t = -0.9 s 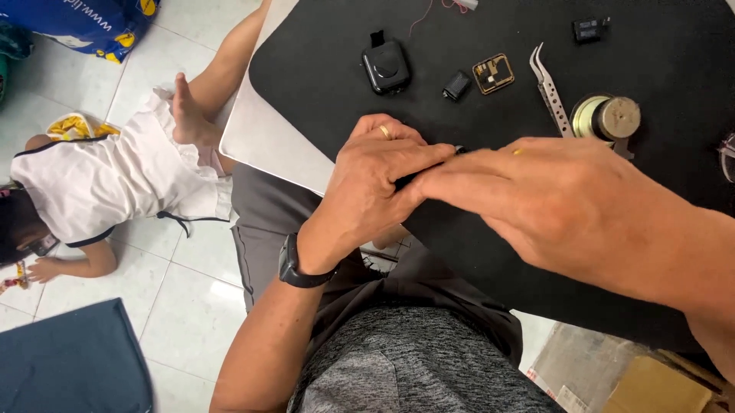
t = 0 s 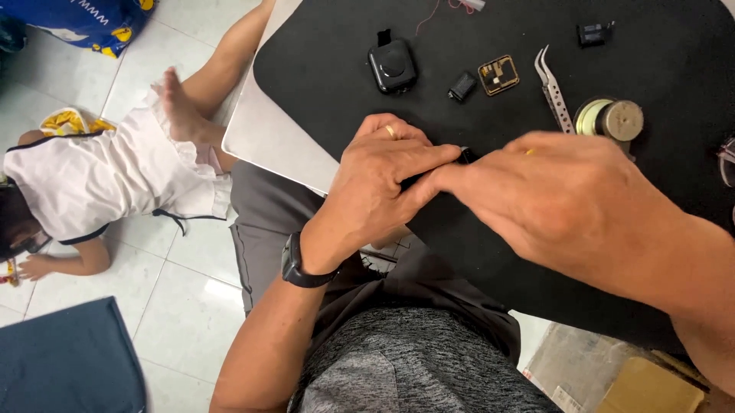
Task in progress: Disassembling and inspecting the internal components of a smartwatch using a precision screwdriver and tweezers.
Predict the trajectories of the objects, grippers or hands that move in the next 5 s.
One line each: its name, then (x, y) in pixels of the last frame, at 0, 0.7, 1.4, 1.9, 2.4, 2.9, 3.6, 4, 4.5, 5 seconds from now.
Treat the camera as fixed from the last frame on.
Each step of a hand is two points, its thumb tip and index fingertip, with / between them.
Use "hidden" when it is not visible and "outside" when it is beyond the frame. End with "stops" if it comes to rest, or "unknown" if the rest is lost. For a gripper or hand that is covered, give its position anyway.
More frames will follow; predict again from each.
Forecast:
gold precision screwdriver: hidden hidden hidden (528, 182) (628, 238) (640, 245) (652, 234) (696, 164) outside (719, 99)
dark open smartwatch case: hidden (456, 180) (460, 170) (479, 163) (472, 155) (462, 133) (482, 117) (471, 109) stops
left hand: (453, 174)/(459, 150) (455, 166)/(460, 160) (453, 169)/(460, 150) (464, 148)/(478, 142) (474, 145)/(488, 133) (489, 175)/(488, 136) (504, 146)/(535, 113) (519, 186)/(539, 141) (519, 188)/(534, 157) (524, 193)/(524, 164)
right hand: (463, 171)/(434, 181) (468, 175)/(451, 153) (474, 167)/(478, 149) (516, 172)/(524, 147) (663, 231)/(675, 219) (682, 244)/(707, 215) (687, 239)/(701, 212) (727, 158)/(734, 144) outside outside

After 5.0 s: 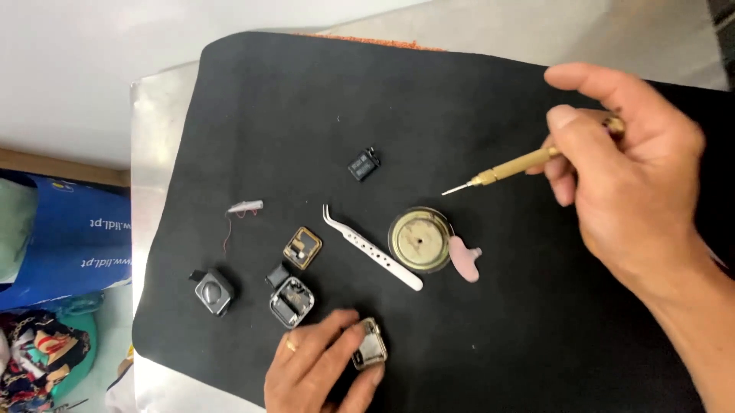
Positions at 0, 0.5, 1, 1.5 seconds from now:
gold precision screwdriver: (526, 163) (509, 187) (500, 195) (485, 192)
left hand: (383, 354)/(364, 327) (366, 325)/(363, 336) (369, 350)/(360, 340) (376, 368)/(362, 340)
right hand: (560, 114)/(546, 78) (537, 140)/(516, 109) (528, 141)/(511, 117) (512, 143)/(480, 129)

